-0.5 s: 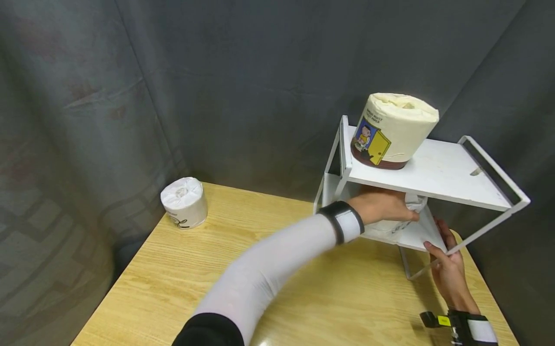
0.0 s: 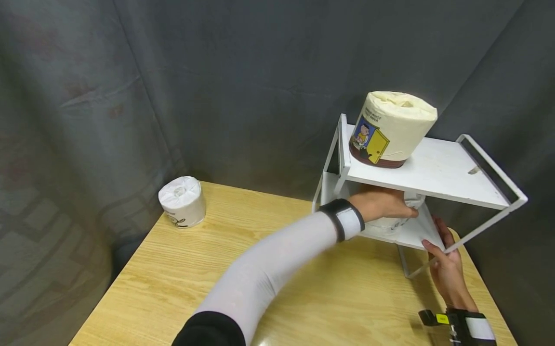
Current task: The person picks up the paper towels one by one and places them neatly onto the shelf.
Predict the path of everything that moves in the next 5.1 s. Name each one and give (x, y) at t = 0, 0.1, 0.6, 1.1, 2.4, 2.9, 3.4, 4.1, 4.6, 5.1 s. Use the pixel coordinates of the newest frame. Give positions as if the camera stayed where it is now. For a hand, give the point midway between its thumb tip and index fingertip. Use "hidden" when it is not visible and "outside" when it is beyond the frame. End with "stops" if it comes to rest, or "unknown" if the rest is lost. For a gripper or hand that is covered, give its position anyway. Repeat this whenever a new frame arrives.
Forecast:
large white wrapped paper roll: (396, 211) (396, 211) (395, 211) (399, 207) (400, 205) (399, 204) (400, 204) (405, 205) (410, 206) (414, 207)

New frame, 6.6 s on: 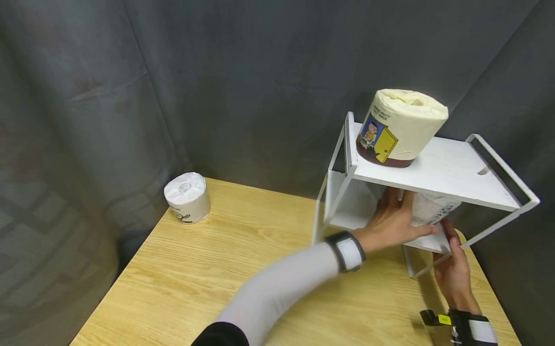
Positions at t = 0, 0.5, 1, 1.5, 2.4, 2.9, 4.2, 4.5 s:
left hand: (433, 205) (429, 218) (423, 242) (406, 284) (326, 283) (271, 237) (204, 185) (202, 187)

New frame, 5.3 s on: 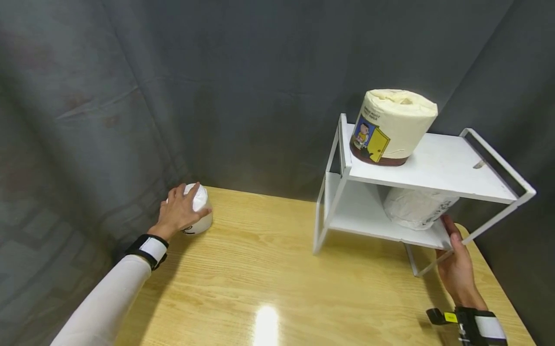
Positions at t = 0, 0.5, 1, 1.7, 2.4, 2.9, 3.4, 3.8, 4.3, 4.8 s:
small white wrapped paper roll: (193, 209) (197, 213) (210, 218) (253, 248) (291, 280) (319, 295) (328, 302) (337, 300) (351, 287) (369, 267)
left hand: (204, 197) (209, 203) (222, 210) (270, 245) (311, 282) (339, 306) (347, 315) (356, 311) (368, 296) (387, 272)

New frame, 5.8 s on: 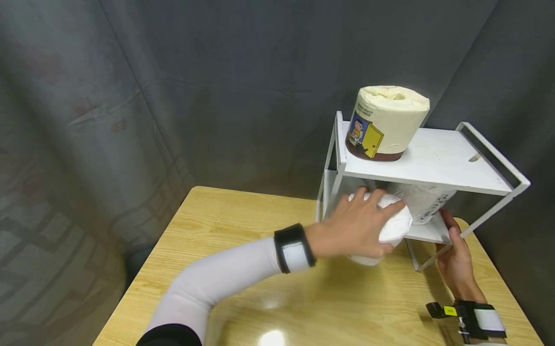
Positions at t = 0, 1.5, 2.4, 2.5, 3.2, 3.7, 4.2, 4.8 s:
small white wrapped paper roll: (380, 228) (371, 204) hidden hidden hidden hidden hidden hidden
left hand: (408, 226) (396, 211) (397, 191) unknown

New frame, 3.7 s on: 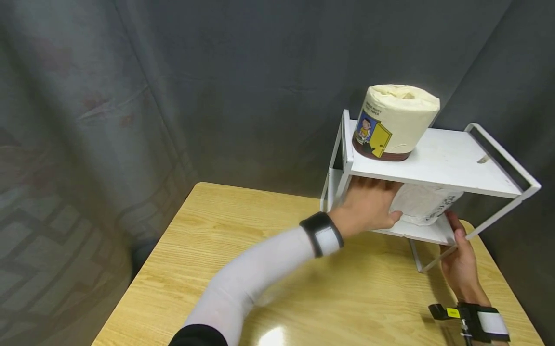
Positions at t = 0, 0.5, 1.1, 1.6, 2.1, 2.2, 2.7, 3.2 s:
left hand: (412, 197) (409, 195) (402, 188) (398, 186) (397, 186) (397, 186) (405, 191) (411, 217)

